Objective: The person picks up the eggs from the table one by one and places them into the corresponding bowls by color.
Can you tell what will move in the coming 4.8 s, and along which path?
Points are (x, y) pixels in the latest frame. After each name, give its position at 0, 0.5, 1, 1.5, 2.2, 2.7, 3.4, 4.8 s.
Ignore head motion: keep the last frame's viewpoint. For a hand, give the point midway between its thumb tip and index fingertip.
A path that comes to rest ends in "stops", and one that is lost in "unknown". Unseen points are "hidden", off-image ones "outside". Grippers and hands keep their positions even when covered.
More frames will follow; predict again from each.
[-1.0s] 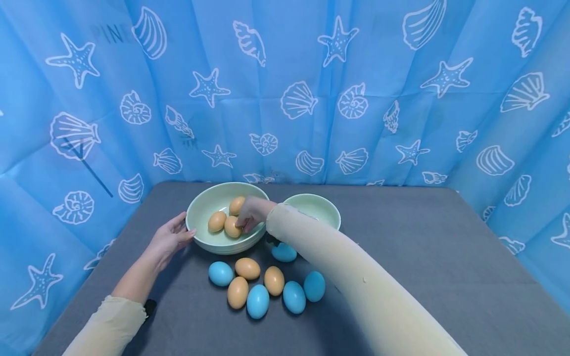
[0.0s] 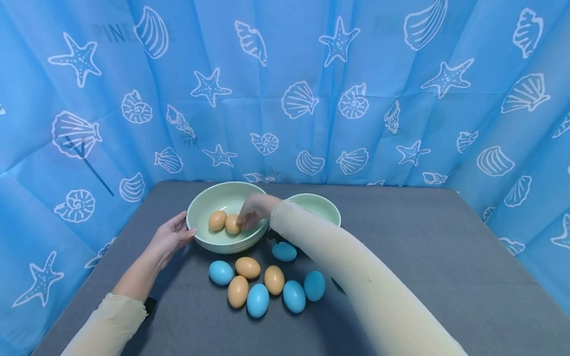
brown egg: (274, 280) (274, 280) (274, 280) (274, 280) (274, 281) (274, 281) (270, 264) (259, 234)
right hand: (244, 221) (254, 212) (269, 241) (276, 261) (275, 274) (276, 278) (273, 261) (263, 229)

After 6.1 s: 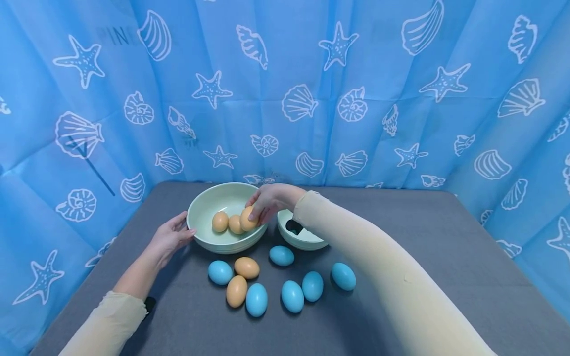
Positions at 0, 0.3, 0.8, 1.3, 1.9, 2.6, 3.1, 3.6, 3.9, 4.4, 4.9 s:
brown egg: (249, 219) (250, 221) (250, 226) (248, 231) (244, 229) stops
right hand: (253, 216) (252, 219) (253, 223) (251, 228) (253, 218) (264, 214) (265, 230) (260, 246) (256, 252) (253, 261) (252, 266)

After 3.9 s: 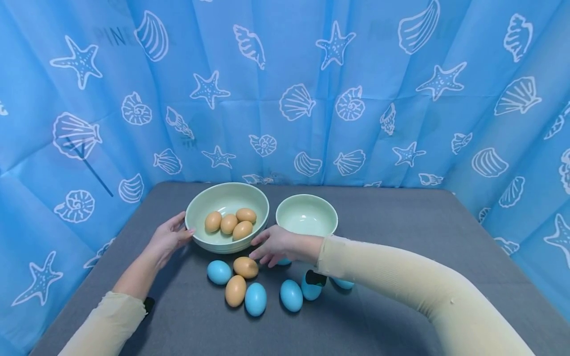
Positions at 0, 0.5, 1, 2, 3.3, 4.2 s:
brown egg: (246, 267) (245, 267) (246, 267) (247, 258) (239, 230) (228, 224)
right hand: (255, 251) (252, 260) (250, 266) (253, 257) (243, 226) (232, 221)

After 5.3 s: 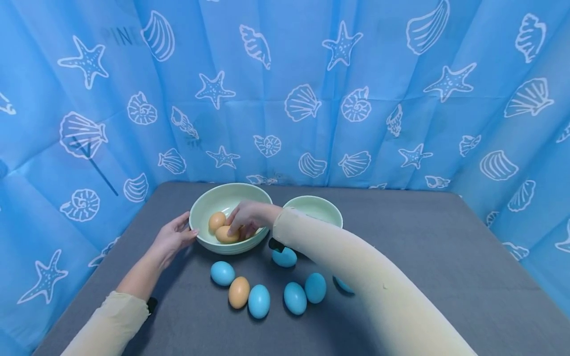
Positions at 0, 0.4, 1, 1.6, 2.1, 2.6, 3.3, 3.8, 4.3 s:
brown egg: (239, 292) (239, 292) (239, 292) (239, 292) (239, 292) (239, 292) (238, 293) (239, 292) (239, 280)
right hand: (233, 231) (230, 236) (230, 239) (235, 226) (242, 243) (246, 263) (243, 281) (245, 289) (244, 278)

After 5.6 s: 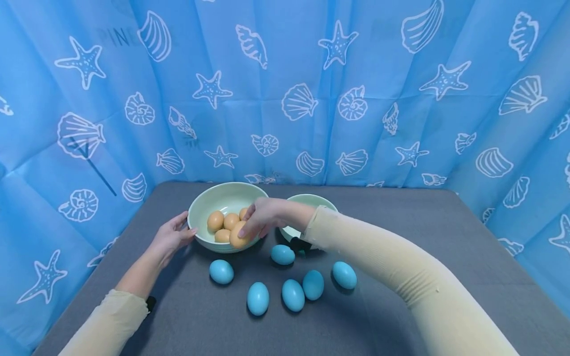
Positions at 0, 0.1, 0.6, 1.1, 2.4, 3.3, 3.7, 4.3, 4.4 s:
brown egg: (240, 234) (241, 230) (244, 224) (239, 229) stops
left hand: (196, 221) (197, 221) (196, 221) (197, 221) (197, 236) (217, 259) (223, 263) (228, 265) (229, 264)
right hand: (246, 230) (247, 226) (248, 220) (243, 227) (298, 194) (337, 208) stops

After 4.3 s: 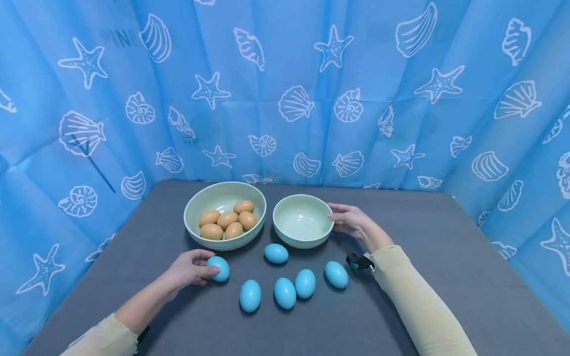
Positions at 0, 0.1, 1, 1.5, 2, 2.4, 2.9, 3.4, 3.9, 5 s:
blue egg: (218, 269) (219, 266) (247, 250) (260, 238) (271, 231) (278, 226) (287, 220) (298, 215) (308, 222) (313, 229)
left hand: (223, 263) (224, 261) (252, 244) (263, 233) (272, 224) (280, 220) (289, 214) (301, 211) (312, 218) (318, 224)

